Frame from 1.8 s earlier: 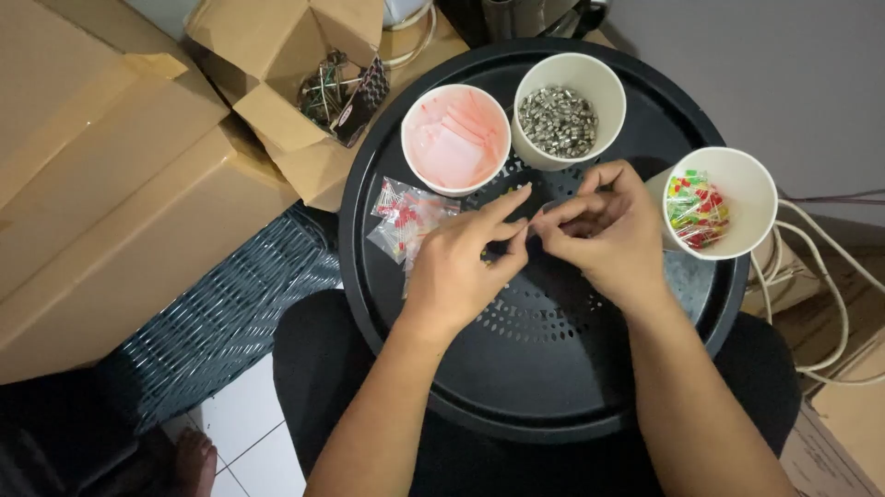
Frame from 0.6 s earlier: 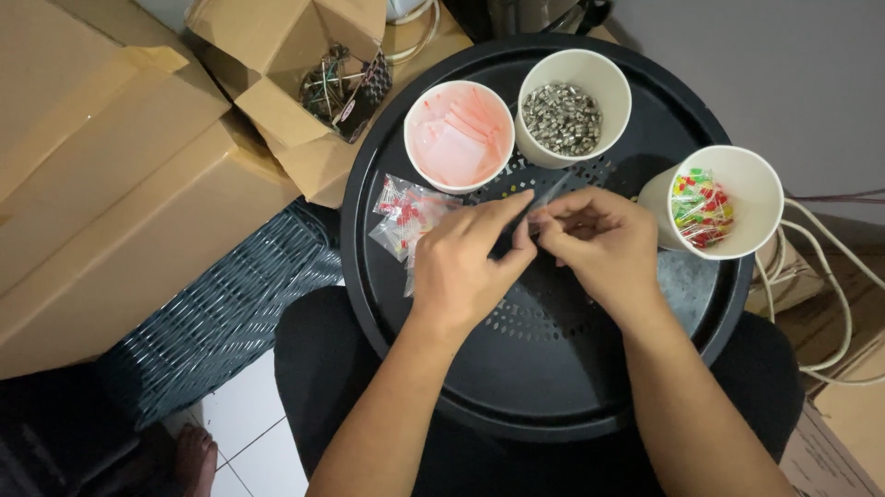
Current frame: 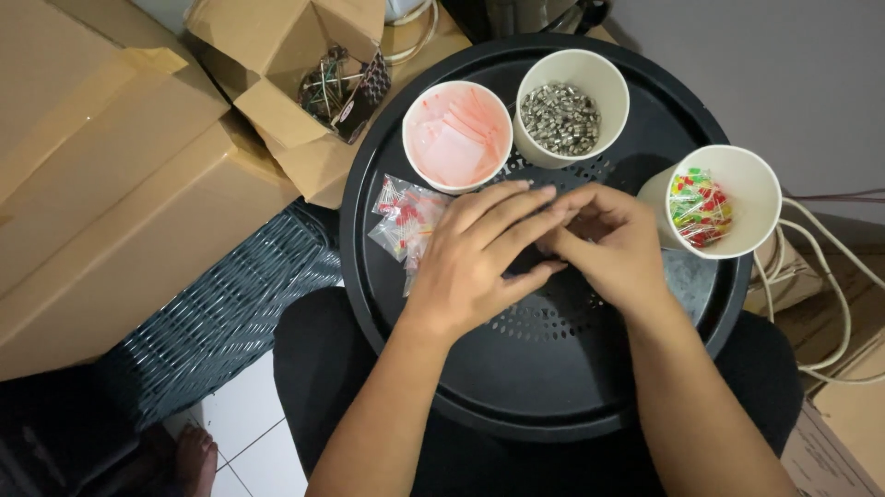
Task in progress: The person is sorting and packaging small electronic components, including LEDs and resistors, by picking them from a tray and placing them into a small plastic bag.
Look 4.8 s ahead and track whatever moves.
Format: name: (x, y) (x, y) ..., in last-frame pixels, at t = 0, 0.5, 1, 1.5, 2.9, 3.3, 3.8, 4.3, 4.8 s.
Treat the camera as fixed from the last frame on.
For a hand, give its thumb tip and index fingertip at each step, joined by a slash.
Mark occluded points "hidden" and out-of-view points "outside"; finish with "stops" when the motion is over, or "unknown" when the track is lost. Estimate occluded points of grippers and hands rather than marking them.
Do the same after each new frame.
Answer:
small clear zip bag: (550, 221) (543, 232) (536, 227) (536, 233) (520, 230) stops
yellow LED: hidden hidden hidden hidden hidden (536, 182) (550, 217) (535, 213) (530, 216)
left hand: (558, 252)/(567, 206) (552, 239)/(546, 208) (549, 242)/(539, 202) (551, 247)/(546, 209) (527, 240)/(526, 198) (530, 242)/(524, 196) (532, 245)/(518, 192) (542, 254)/(528, 195) (537, 249)/(522, 191)
right hand: (541, 231)/(546, 213) (547, 229)/(543, 213) (572, 209)/(554, 192) (526, 251)/(530, 208) (525, 203)/(514, 183) (544, 175)/(546, 164) (565, 204)/(563, 186) (541, 214)/(546, 197) (542, 210)/(531, 198)

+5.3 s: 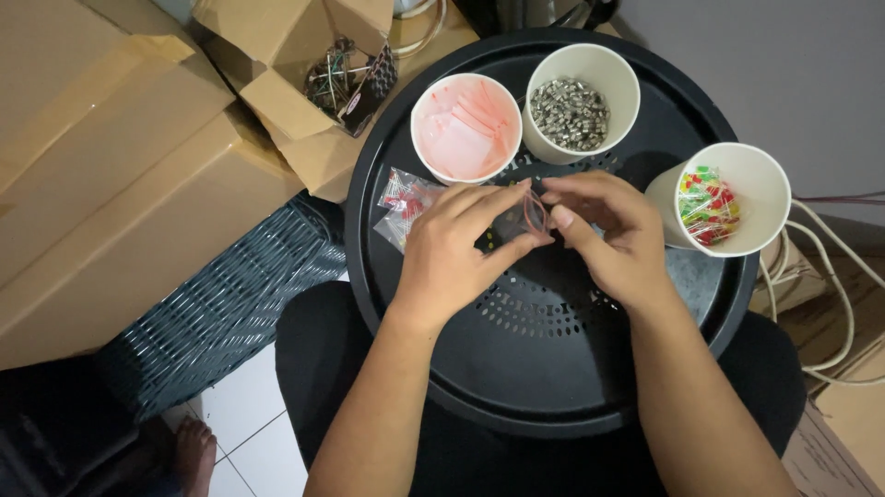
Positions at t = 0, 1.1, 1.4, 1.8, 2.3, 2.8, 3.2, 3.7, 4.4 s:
yellow LED: hidden hidden hidden hidden hidden hidden (555, 231) (534, 220) hidden
left hand: (539, 242)/(529, 184) (544, 238)/(534, 197) (544, 242)/(538, 202) (547, 245)/(546, 199) (545, 245)/(543, 199) stops
right hand: (557, 207)/(549, 180) (535, 209)/(526, 172) (529, 213)/(518, 177) (522, 212)/(516, 179) (522, 215)/(511, 182) (537, 180)/(545, 185) (570, 210)/(584, 219) (536, 217)/(552, 211) (530, 221)/(518, 191)

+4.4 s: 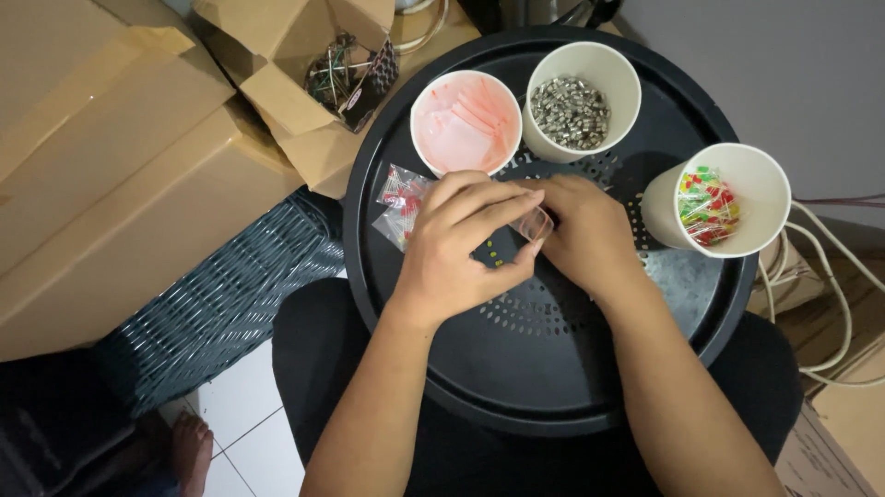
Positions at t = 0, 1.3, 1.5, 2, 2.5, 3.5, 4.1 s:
small clear zip bag: (532, 224) (532, 223) (533, 222) (530, 220) (531, 218) (515, 215) (521, 218)
yellow LED: hidden hidden hidden (553, 158) (551, 206) hidden hidden
left hand: (537, 236)/(538, 197) (546, 236)/(545, 192) (544, 237)/(543, 194) (541, 237)/(537, 188) (543, 236)/(536, 181) (529, 231)/(521, 181) (531, 236)/(527, 187)
right hand: (530, 219)/(518, 189) (519, 199)/(518, 183) (517, 193)/(517, 179) (565, 164)/(566, 155) (559, 199)/(564, 193) (523, 226)/(518, 216) (531, 203)/(517, 185)

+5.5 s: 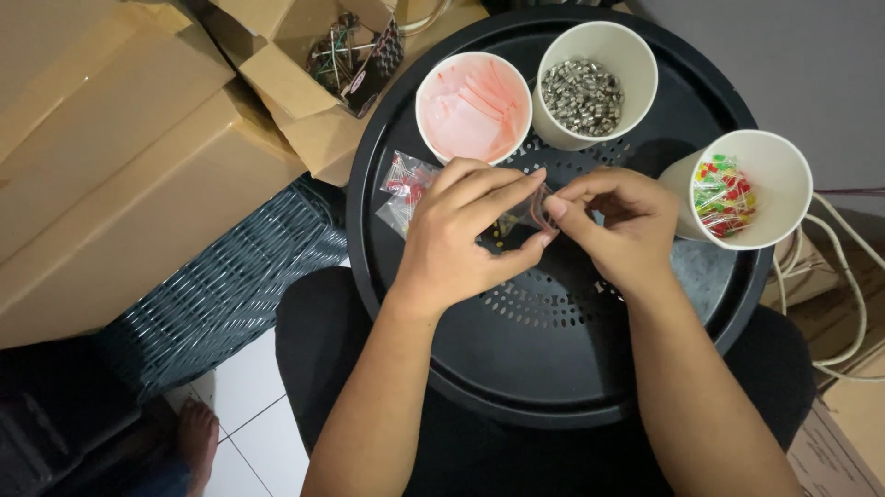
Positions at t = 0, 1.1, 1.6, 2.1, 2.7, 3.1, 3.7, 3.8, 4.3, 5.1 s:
small clear zip bag: (532, 208) (508, 209) (504, 214) (500, 218) (493, 203) (494, 203) (498, 207) (501, 210) (498, 210) (495, 197)
yellow LED: hidden hidden (547, 205) (518, 209) hidden hidden hidden hidden hidden hidden
yellow LED: hidden hidden hidden hidden hidden hidden (544, 202) (527, 204) (515, 202) hidden
left hand: (547, 230)/(545, 174) (515, 230)/(521, 178) (512, 234)/(519, 185) (514, 237)/(518, 186) (505, 218)/(508, 171) (503, 219)/(508, 172) (510, 221)/(513, 173) (510, 223)/(517, 173) (513, 227)/(517, 178) (501, 212)/(507, 167)
right hand: (543, 201)/(555, 195) (525, 217)/(515, 213) (567, 191)/(570, 187) (526, 213)/(531, 200) (518, 216)/(507, 201) (515, 219)/(505, 211) (571, 195)/(568, 181) (548, 201)/(549, 186) (525, 201)/(525, 189) (510, 228)/(501, 223)

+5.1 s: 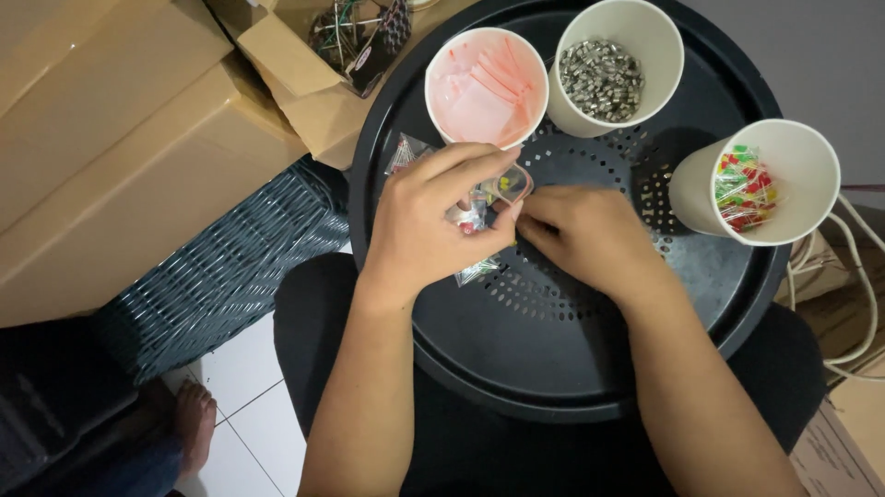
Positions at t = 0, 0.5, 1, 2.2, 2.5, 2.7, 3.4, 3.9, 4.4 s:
yellow LED: hidden (558, 167) (539, 191) hidden hidden hidden hidden hidden hidden
left hand: (514, 201)/(523, 153) (520, 208)/(526, 158) (527, 217)/(532, 163) (522, 204)/(527, 158) (523, 206)/(528, 160) (522, 202)/(527, 158) (536, 218)/(538, 165) (534, 209)/(533, 157) (532, 207)/(532, 156)
right hand: (520, 218)/(511, 213) (582, 160)/(580, 150) (557, 185)/(561, 169) (523, 223)/(514, 217) (523, 228)/(523, 226) (522, 216)/(530, 216) (541, 194)/(545, 180) (552, 169)/(548, 165) (517, 233)/(528, 238)

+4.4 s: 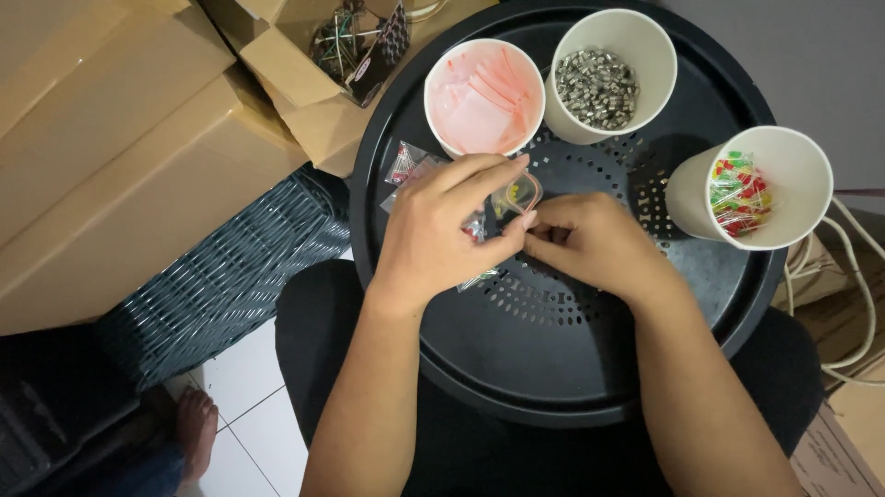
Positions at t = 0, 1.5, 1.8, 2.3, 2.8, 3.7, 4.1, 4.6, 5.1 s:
right hand: (516, 239)/(527, 243) (519, 250)/(533, 243) (528, 234)/(531, 229) (583, 188)/(593, 181) (564, 184)/(567, 174) (523, 257)/(538, 253) (517, 261)/(537, 259) (512, 256)/(520, 254) (562, 201)/(563, 189)

